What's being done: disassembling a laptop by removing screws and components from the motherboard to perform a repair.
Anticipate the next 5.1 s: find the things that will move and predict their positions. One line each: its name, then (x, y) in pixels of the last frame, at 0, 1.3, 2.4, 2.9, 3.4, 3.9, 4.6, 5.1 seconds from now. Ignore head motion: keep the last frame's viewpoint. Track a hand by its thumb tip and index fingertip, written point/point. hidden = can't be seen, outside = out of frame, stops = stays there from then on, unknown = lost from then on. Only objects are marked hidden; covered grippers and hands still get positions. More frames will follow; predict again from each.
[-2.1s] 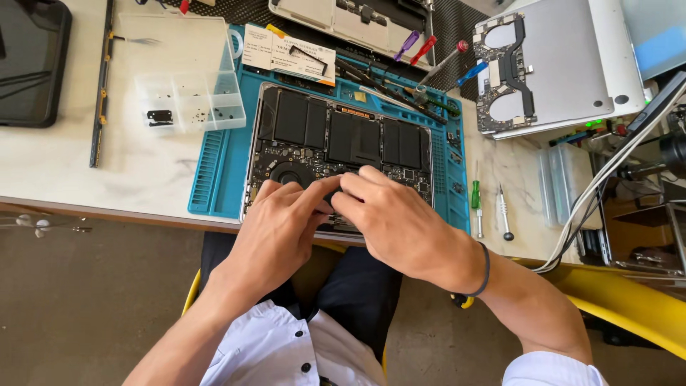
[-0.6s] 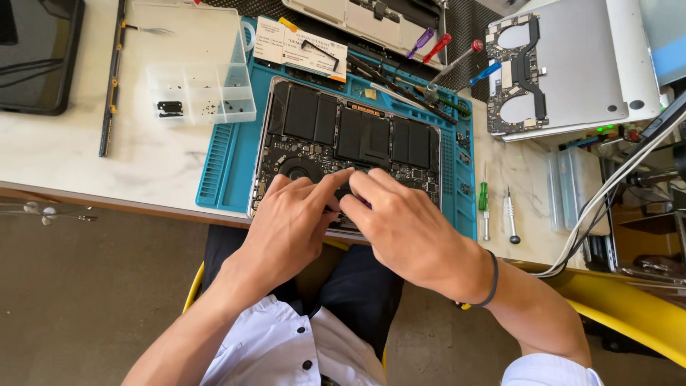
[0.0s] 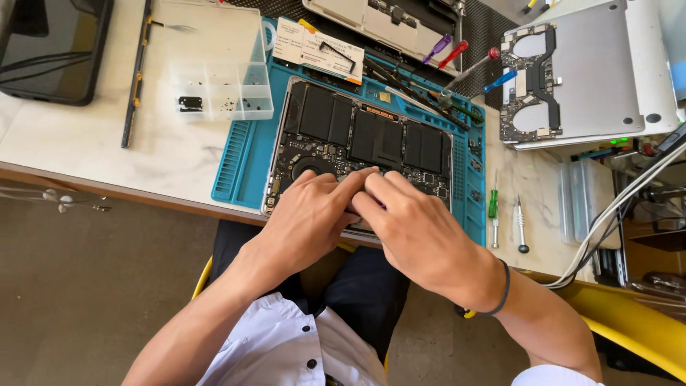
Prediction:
small purple-handled screwdriver: hidden hidden hidden (380, 212) (442, 213) (361, 215) (345, 212) hidden
left hand: (348, 210)/(371, 171) (355, 221)/(381, 172) (355, 219)/(376, 174) (366, 217)/(381, 190) (191, 94)/(185, 52) (189, 105)/(193, 69) (237, 141)/(241, 121) (329, 219)/(343, 173)
right hand: (377, 211)/(365, 205) (391, 207)/(368, 209) (385, 204)/(361, 208) (391, 206)/(383, 211) (447, 210)/(439, 205) (365, 210)/(368, 213) (344, 206)/(365, 217) (339, 206)/(357, 214)

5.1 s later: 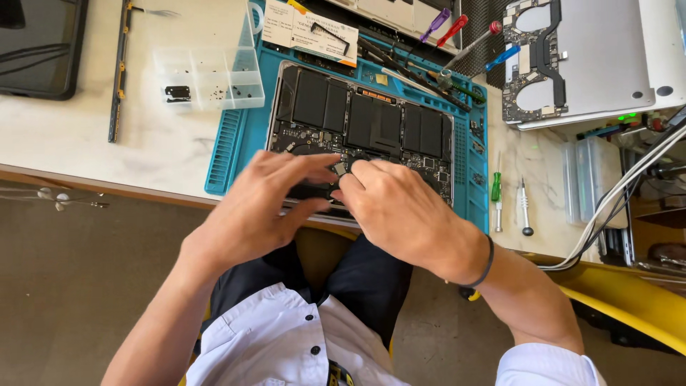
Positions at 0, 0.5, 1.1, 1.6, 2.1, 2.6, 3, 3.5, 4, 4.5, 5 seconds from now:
left hand: (326, 205)/(338, 157) (339, 196)/(357, 152) (255, 149)/(256, 133) (246, 148)/(249, 134) (247, 150)/(254, 141) (246, 151)/(253, 144) (247, 152)/(254, 144) (326, 228)/(333, 221) (331, 235)/(340, 221) (335, 239)/(340, 231) (325, 195)/(333, 165)
right hand: (337, 192)/(355, 199) (348, 188)/(360, 196) (340, 191)/(357, 202) (344, 184)/(359, 200) (343, 192)/(350, 209) (329, 196)/(354, 196) (353, 183)/(348, 194) (321, 197)/(345, 191) (353, 190)/(343, 196) (358, 196)/(347, 197) (345, 191)/(335, 190)

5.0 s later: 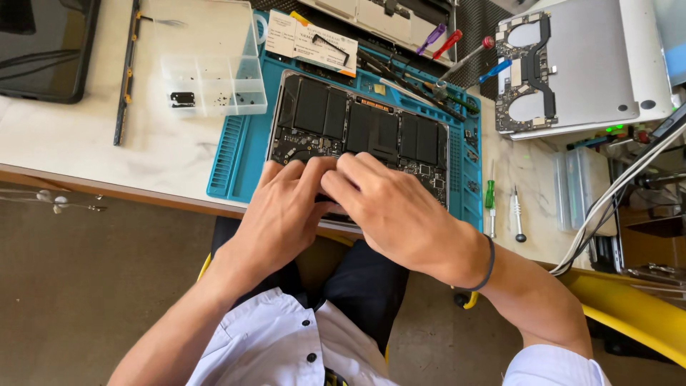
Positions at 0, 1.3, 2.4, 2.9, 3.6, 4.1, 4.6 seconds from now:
small purple-handled screwdriver: hidden (387, 187) (545, 211) stops
left hand: (325, 199)/(335, 169) (322, 200)/(357, 168) (193, 79)/(185, 63) (359, 212)/(359, 204) (356, 221)/(361, 214) (350, 223)/(360, 221) (339, 217)/(362, 210)
right hand: (346, 194)/(336, 193) (374, 183)/(372, 186) (542, 210)/(544, 213) (503, 210)/(503, 207) (418, 225)/(410, 222) (406, 224)/(402, 216) (408, 228)/(403, 223)

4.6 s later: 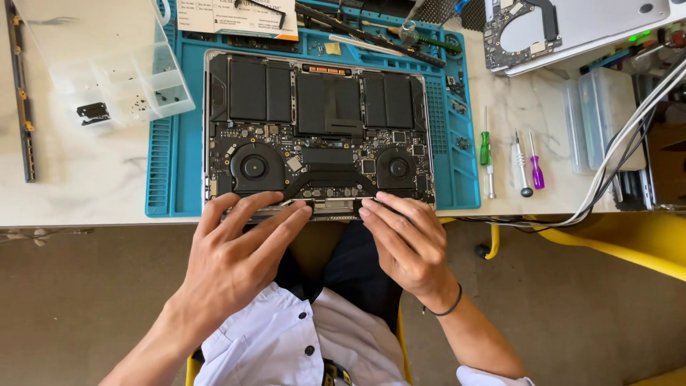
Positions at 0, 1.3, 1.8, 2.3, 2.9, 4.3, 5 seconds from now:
opened laptop with exposed motherboard: (320, 136) (320, 136) (320, 136) (320, 136) (322, 137) (336, 116) (334, 103)
left hand: (284, 221)/(306, 209) (307, 221)/(308, 201) (310, 226)/(311, 210) (228, 183)/(206, 153) (210, 144)/(197, 123) (206, 126)/(209, 96) (194, 119)/(193, 81)
right hand: (368, 218)/(361, 214) (355, 218)/(366, 203) (364, 226)/(364, 215) (434, 192)/(437, 177) (431, 158)/(432, 144) (465, 147)/(459, 131) (457, 138)/(456, 117)

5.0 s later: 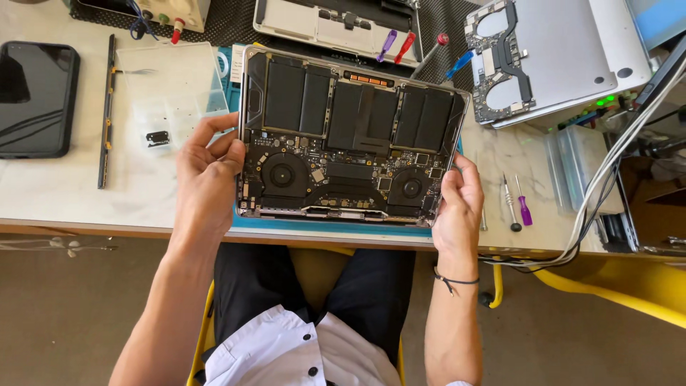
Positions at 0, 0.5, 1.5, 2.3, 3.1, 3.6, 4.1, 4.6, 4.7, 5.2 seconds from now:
opened laptop with exposed motherboard: (349, 143) (349, 177) (345, 211) (335, 207) (328, 205) stops
left hand: (241, 147)/(245, 118) (248, 166)/(256, 141) (242, 232)/(238, 198) (277, 285)/(226, 236) (241, 283)/(223, 235) (235, 283)/(221, 235) (241, 284)/(226, 236) (242, 281)/(224, 234) stops
right hand: (452, 176)/(451, 158) (457, 195)/(451, 174) (429, 267)/(445, 219) (421, 274)/(443, 231) (416, 270)/(437, 232) (413, 271)/(435, 231) (414, 270)/(435, 231) (413, 272)/(436, 232) (412, 273)/(435, 231) (407, 278)/(432, 231)

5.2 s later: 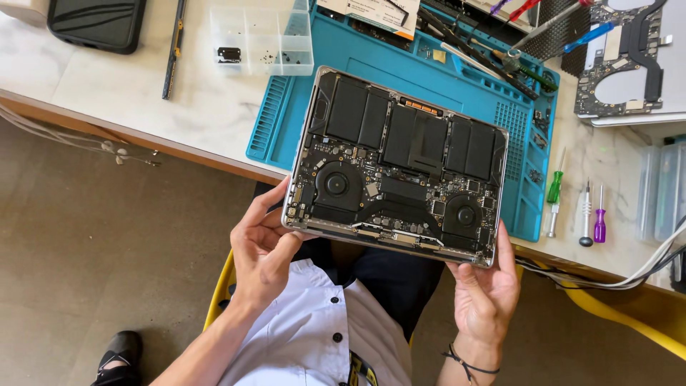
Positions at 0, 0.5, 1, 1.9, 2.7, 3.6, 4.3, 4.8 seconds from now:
left hand: (301, 231)/(290, 180) (299, 231)/(289, 183) (302, 226)/(292, 181) (306, 218)/(291, 177) (303, 218)/(290, 180) (301, 222)/(292, 183) (317, 232)/(287, 188) (322, 228)/(286, 193)
right hand: (463, 267)/(500, 224) (474, 269)/(507, 224) (477, 264)/(509, 223) (416, 264)/(433, 239) (396, 240)/(390, 220) (360, 237)/(352, 221) (368, 241)/(348, 235) (368, 230)/(352, 209)

